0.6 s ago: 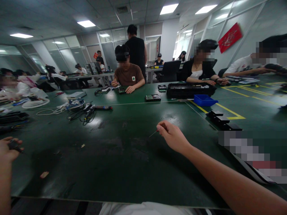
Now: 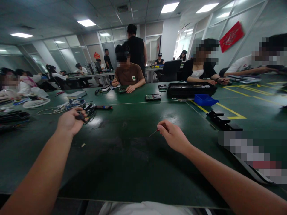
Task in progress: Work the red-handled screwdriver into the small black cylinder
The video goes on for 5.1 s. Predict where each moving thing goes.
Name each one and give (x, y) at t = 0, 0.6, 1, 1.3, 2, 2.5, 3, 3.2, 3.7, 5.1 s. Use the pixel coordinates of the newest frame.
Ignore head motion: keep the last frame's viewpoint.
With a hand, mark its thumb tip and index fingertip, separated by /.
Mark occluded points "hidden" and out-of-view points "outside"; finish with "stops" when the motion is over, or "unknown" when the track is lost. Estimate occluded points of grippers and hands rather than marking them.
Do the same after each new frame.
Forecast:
right hand: (158, 125)/(157, 128) (158, 125)/(158, 130) (159, 126)/(156, 124) (160, 125)/(158, 124) (158, 126)/(161, 129) (161, 124)/(159, 128) (161, 125)/(159, 124) (160, 126)/(159, 126) (160, 124)/(159, 128) (163, 121)/(161, 122)

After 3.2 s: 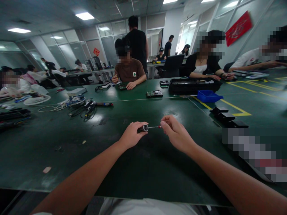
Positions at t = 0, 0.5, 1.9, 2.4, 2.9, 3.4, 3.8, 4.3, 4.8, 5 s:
right hand: (162, 122)/(161, 123) (161, 121)/(160, 126) (165, 117)/(163, 119) (164, 118)/(163, 122) (162, 122)/(161, 124) (164, 122)/(159, 121) (162, 122)/(158, 120) (163, 121)/(160, 117) stops

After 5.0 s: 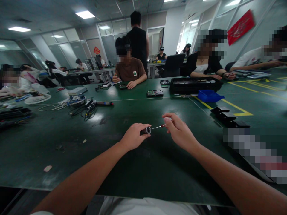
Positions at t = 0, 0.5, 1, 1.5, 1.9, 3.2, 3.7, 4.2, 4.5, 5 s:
right hand: (165, 119)/(162, 118) (163, 121)/(161, 121) (166, 116)/(164, 119) (166, 117)/(164, 120) (167, 117)/(165, 120) (163, 119)/(165, 125) (164, 119)/(161, 124) (164, 121)/(160, 120) (165, 121)/(162, 122) (169, 114)/(167, 119)

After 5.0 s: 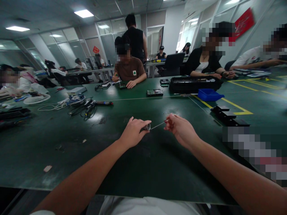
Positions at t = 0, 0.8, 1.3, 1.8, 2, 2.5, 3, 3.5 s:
small black cylinder: (146, 127) (145, 129) (144, 128) (145, 128) (145, 129) (145, 130) (143, 125) (150, 131)
left hand: (147, 132)/(151, 123) (148, 133)/(150, 124) (147, 132)/(150, 122) (148, 132)/(151, 123) (148, 133)/(150, 124) (149, 134)/(151, 125) (146, 128)/(147, 120) (155, 137)/(155, 131)

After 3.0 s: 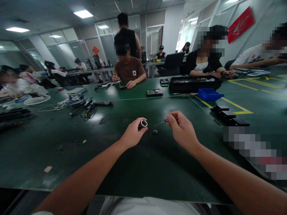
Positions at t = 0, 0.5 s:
small black cylinder: (143, 125) (150, 131)
left hand: (146, 128)/(146, 120) (155, 137)/(154, 131)

